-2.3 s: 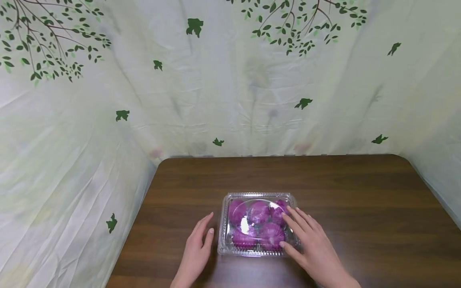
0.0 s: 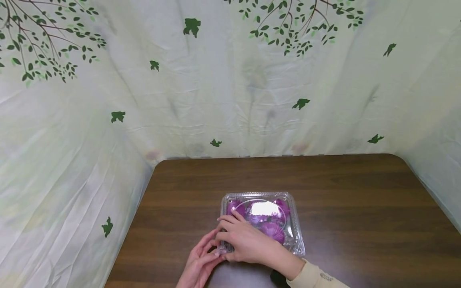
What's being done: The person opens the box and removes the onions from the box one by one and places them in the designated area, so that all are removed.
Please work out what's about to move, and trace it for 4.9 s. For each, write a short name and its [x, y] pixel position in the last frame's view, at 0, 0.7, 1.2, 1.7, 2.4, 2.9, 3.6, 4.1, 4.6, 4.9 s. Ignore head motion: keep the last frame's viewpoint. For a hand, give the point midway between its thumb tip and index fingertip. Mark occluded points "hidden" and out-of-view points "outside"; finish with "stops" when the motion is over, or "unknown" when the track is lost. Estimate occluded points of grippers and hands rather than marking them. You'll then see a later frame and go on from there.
right hand: [214, 251] [210, 252] [211, 246] [224, 239] [258, 240] [262, 242] [276, 239] [281, 239] [287, 230] [285, 225]

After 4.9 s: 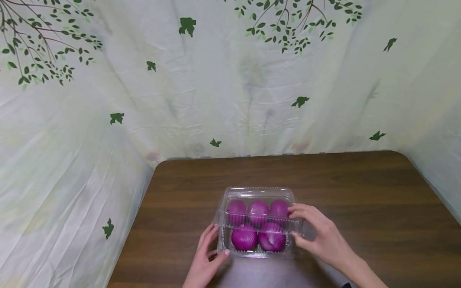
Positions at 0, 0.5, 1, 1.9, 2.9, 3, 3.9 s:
clear plastic clamshell box: [259, 222] [259, 222] [260, 219] [260, 213] stops
left hand: [218, 237] [227, 231] stops
right hand: [284, 225] [285, 221] [292, 190] [286, 174] [285, 186] [286, 188] [273, 215]

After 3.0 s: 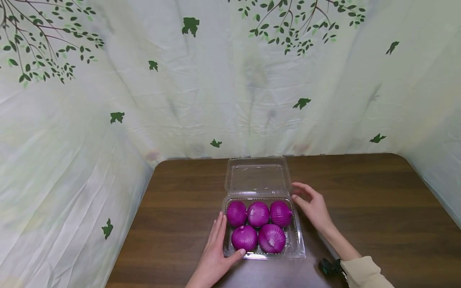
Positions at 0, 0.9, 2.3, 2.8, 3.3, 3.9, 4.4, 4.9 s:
small purple onion: [281, 214] [281, 214] [281, 214] [282, 213] [289, 209] [302, 205] [313, 204] [316, 207]
right hand: [287, 189] [274, 216] [271, 216] [273, 214] [280, 212] [292, 205] [305, 204] [308, 205]

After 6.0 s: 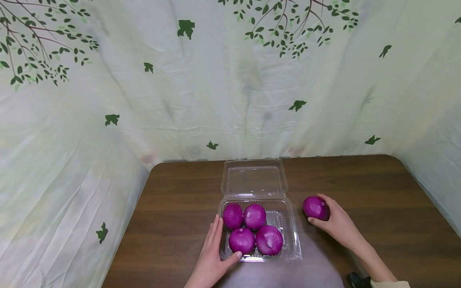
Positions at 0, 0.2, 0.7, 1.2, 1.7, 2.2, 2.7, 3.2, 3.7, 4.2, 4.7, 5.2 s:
large purple onion: [269, 240] [269, 240] [269, 240] [269, 240] [269, 240] [269, 240] [269, 240] [268, 237] [270, 231] [275, 226] [282, 223] [292, 217]
right hand: [306, 206] [307, 206] [300, 208] [281, 219] [265, 233] [258, 235] [258, 237] [258, 235] [261, 231] [265, 227] [270, 224] [281, 217]

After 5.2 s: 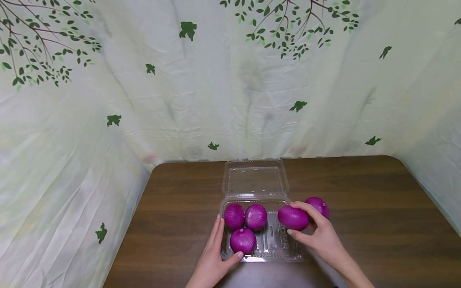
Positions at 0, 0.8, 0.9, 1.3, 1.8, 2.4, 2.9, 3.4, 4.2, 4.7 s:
large purple onion: [293, 218] [311, 209] [314, 208] [328, 203] [339, 202] [345, 208] [343, 212] stops
right hand: [282, 217] [301, 207] [303, 207] [317, 201] [329, 199] [335, 206] [332, 209] [333, 209] [302, 212] [277, 225]

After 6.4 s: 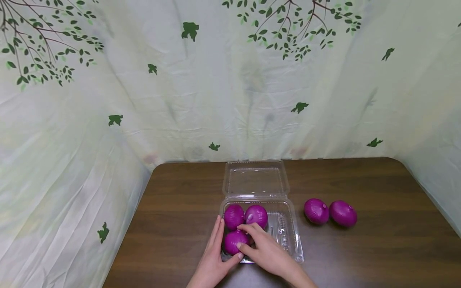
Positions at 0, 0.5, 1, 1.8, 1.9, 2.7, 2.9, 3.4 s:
purple onion with pointed tip: [237, 243] [237, 244] [236, 243] [238, 241] [239, 239] [265, 233] [271, 232] [288, 227]
right hand: [230, 236] [230, 235] [229, 234] [231, 229] [233, 228] [259, 228] [266, 228] [287, 226]

